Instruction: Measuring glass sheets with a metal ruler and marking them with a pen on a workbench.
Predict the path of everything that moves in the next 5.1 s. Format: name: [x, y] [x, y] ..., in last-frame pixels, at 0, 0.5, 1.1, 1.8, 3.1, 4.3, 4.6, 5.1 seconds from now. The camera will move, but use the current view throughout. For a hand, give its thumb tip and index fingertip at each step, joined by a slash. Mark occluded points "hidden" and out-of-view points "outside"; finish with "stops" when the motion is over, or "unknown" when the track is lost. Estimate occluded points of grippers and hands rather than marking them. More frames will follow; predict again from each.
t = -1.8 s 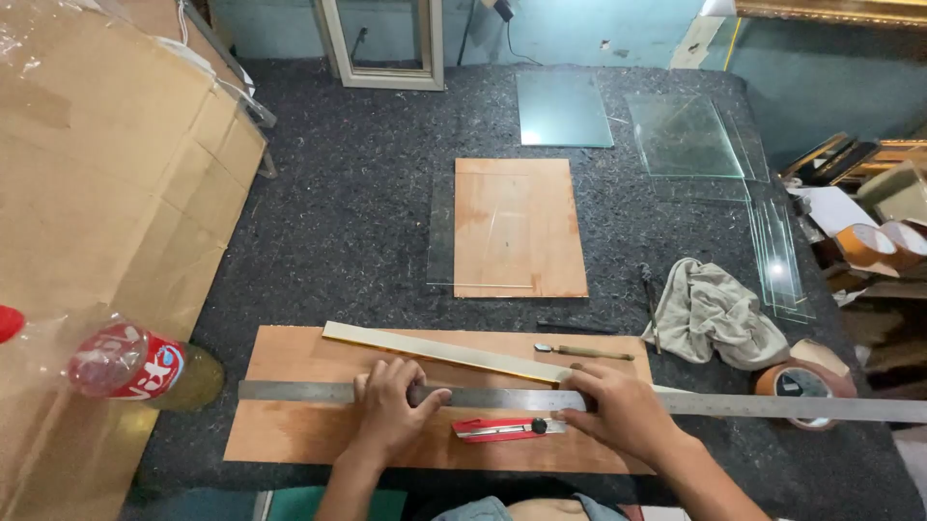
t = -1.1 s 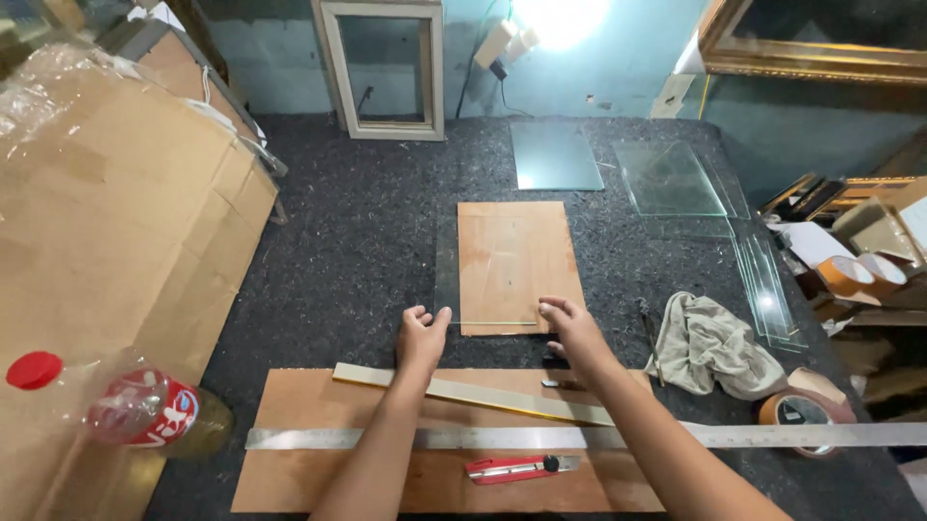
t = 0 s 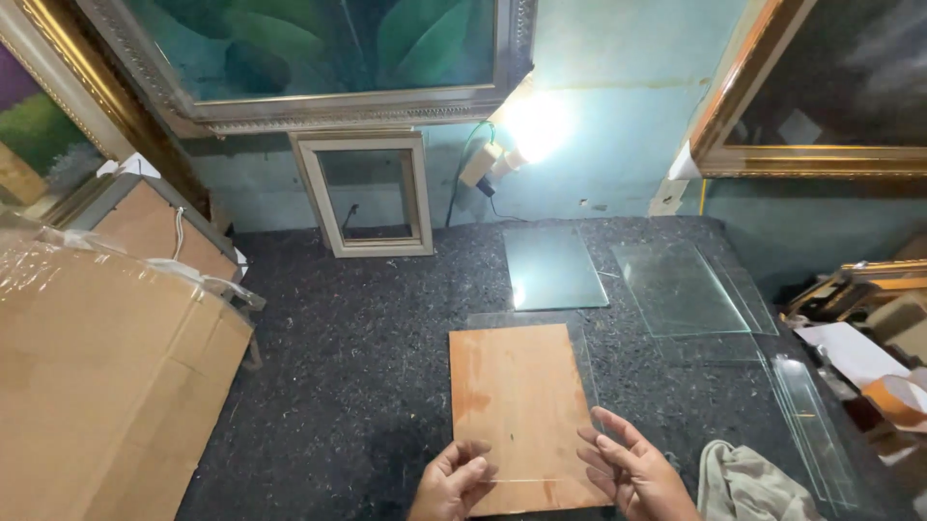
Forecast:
clear glass sheet: [533, 394] [559, 283] [496, 271] [512, 263] [513, 275] [546, 267] stops
left hand: [482, 460]/[484, 448] [450, 349]/[453, 342] [446, 304]/[449, 306] [461, 293]/[460, 285] [451, 306]/[451, 296] [519, 286]/[515, 276] [516, 294]/[496, 282] [522, 298]/[509, 283]
right hand: [602, 437]/[598, 413] [607, 310]/[607, 295] [538, 287]/[539, 278] [565, 275]/[568, 266] [578, 284]/[595, 274] [581, 287]/[586, 277] stops

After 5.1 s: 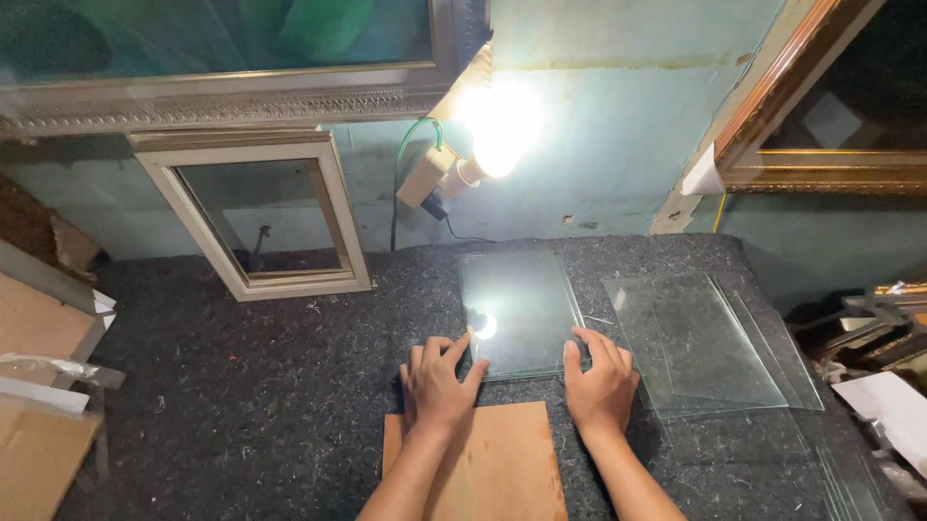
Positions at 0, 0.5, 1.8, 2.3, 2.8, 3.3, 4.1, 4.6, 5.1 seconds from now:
clear glass sheet: [691, 340] [691, 340] [691, 340] [691, 340] [694, 340] [693, 337] [705, 341] [722, 442] outside
left hand: [484, 362]/[468, 338] [481, 361]/[453, 342] outside outside [708, 436]/[665, 385] [715, 416]/[671, 386] [686, 374]/[638, 357] outside/[647, 514] outside
right hand: [572, 348]/[572, 334] [582, 360]/[593, 335] outside outside/[848, 498] [806, 385]/[791, 370] [794, 374]/[783, 368] [803, 376]/[778, 366] outside outside

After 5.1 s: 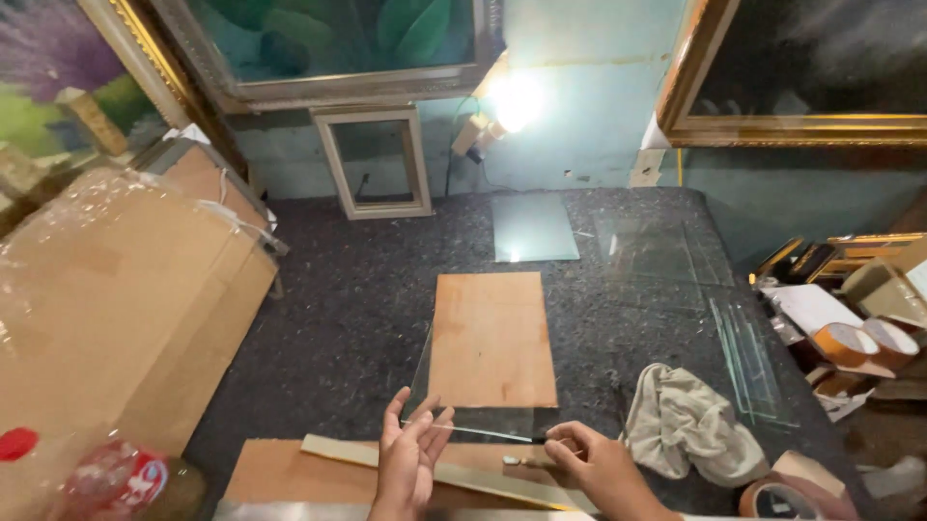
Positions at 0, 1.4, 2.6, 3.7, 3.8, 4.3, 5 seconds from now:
long metal ruler: [579, 517] outside [606, 396] [591, 408] [591, 408] [593, 410] [601, 364]
clear glass sheet: [478, 379] [428, 360] [402, 351] [397, 333] [395, 332] [397, 328] [385, 333]
left hand: [425, 414]/[408, 391] [363, 432]/[352, 403] [337, 410]/[324, 400] [339, 387]/[323, 374] [337, 386]/[320, 376] [342, 384]/[323, 371] [371, 399]/[358, 369]
right hand: [550, 447]/[548, 443] outside/[532, 504] [637, 413]/[660, 434] [641, 421]/[646, 420] [638, 422]/[643, 415] [640, 424]/[646, 420] [640, 388]/[650, 410]

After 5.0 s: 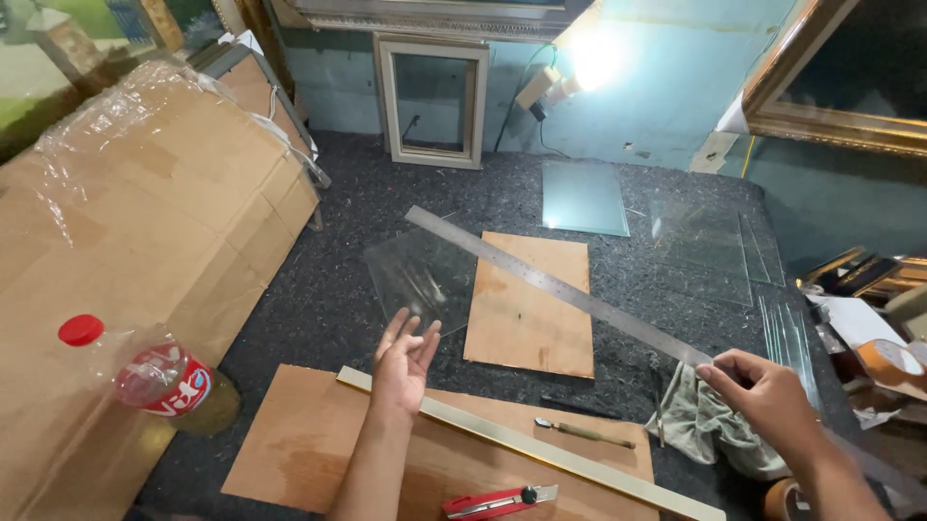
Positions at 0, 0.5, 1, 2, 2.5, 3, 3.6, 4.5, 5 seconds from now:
long metal ruler: [659, 340] [642, 377] [636, 390] [632, 384] [630, 383] [630, 384] [635, 382] [635, 365] [641, 472]
clear glass sheet: [430, 279] [425, 283] [412, 281] [410, 279] [411, 277] [411, 280] [414, 284] [405, 273] [518, 324]
left hand: [420, 340]/[406, 310] [467, 349]/[443, 334] [468, 336]/[449, 327] [473, 333]/[448, 309] [474, 334]/[450, 310] [472, 337]/[448, 315] [472, 337]/[450, 316] [439, 341]/[413, 336] [478, 367]/[471, 360]
right hand: [700, 369]/[704, 392] [654, 389]/[665, 403] [644, 404]/[656, 410] [634, 397]/[646, 401] [633, 397]/[644, 399] [633, 397]/[643, 396] [636, 396]/[649, 394] [642, 377]/[656, 403] [596, 470]/[623, 480]

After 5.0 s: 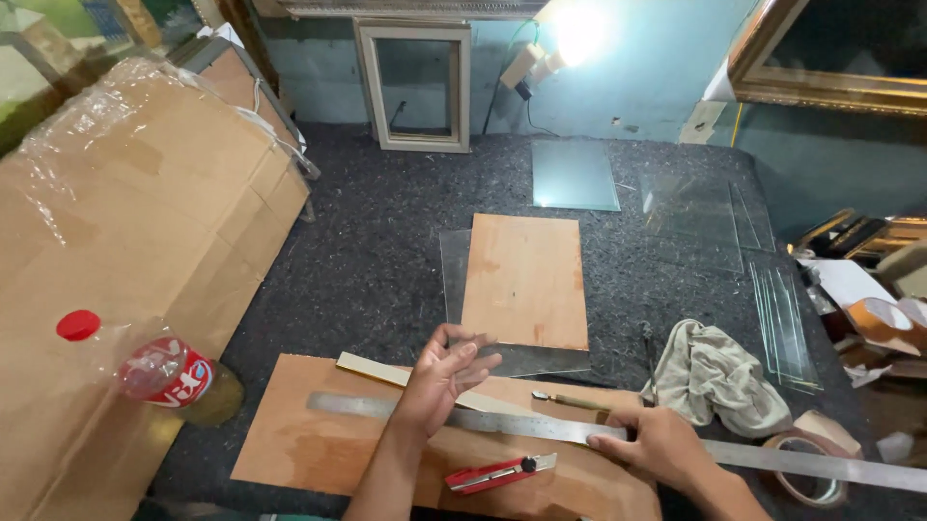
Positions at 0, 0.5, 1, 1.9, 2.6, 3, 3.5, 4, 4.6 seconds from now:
clear glass sheet: [510, 301] [537, 316] [579, 273] [570, 169] stops
clear glass sheet: [690, 221] [690, 221] [690, 221] [690, 221] [690, 221] [690, 221] [688, 210] [691, 232] [530, 297]
left hand: [473, 345]/[466, 339] [480, 338]/[483, 340] [527, 304]/[524, 283] [532, 188]/[530, 174] [542, 194]/[530, 176] [659, 237]/[645, 210] [679, 251]/[660, 213] [635, 210]/[610, 210] [520, 314]/[514, 305]
right hand: [593, 439]/[620, 447] [622, 384]/[602, 393] [633, 322]/[639, 295] [612, 192]/[613, 179] [692, 195]/[699, 184] [767, 226]/[775, 231] [746, 219]/[747, 230] [765, 242]/[744, 246] [618, 327]/[596, 320]

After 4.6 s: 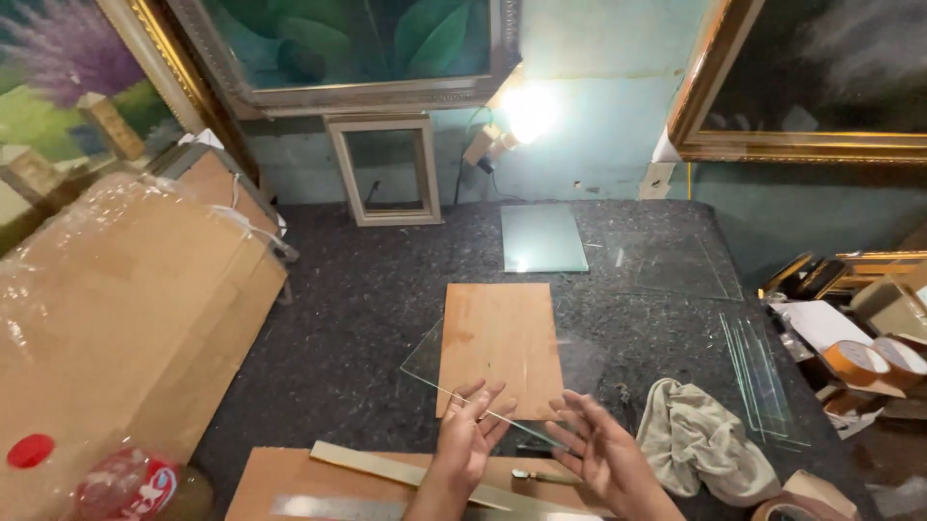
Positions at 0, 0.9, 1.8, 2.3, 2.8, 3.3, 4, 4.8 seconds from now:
long metal ruler: [579, 518] [579, 518] [600, 499] [622, 443] [640, 423] [657, 396] [659, 407] [659, 419]
clear glass sheet: [500, 373] [469, 370] [469, 370] [487, 358] [481, 347] [476, 346] [474, 349] [474, 356]
left hand: [487, 394]/[481, 385] [447, 427]/[457, 470] [427, 417]/[430, 447] [415, 355]/[406, 360] [432, 362]/[443, 351] [458, 385]/[466, 388] [410, 397]/[410, 384] [427, 388]/[415, 389]
right hand: [586, 402]/[566, 394] [578, 433]/[576, 421] [542, 489]/[548, 466] [627, 452]/[640, 436] [666, 451]/[673, 437] [655, 403]/[658, 389] [650, 414]/[649, 402] [632, 425]/[635, 396]

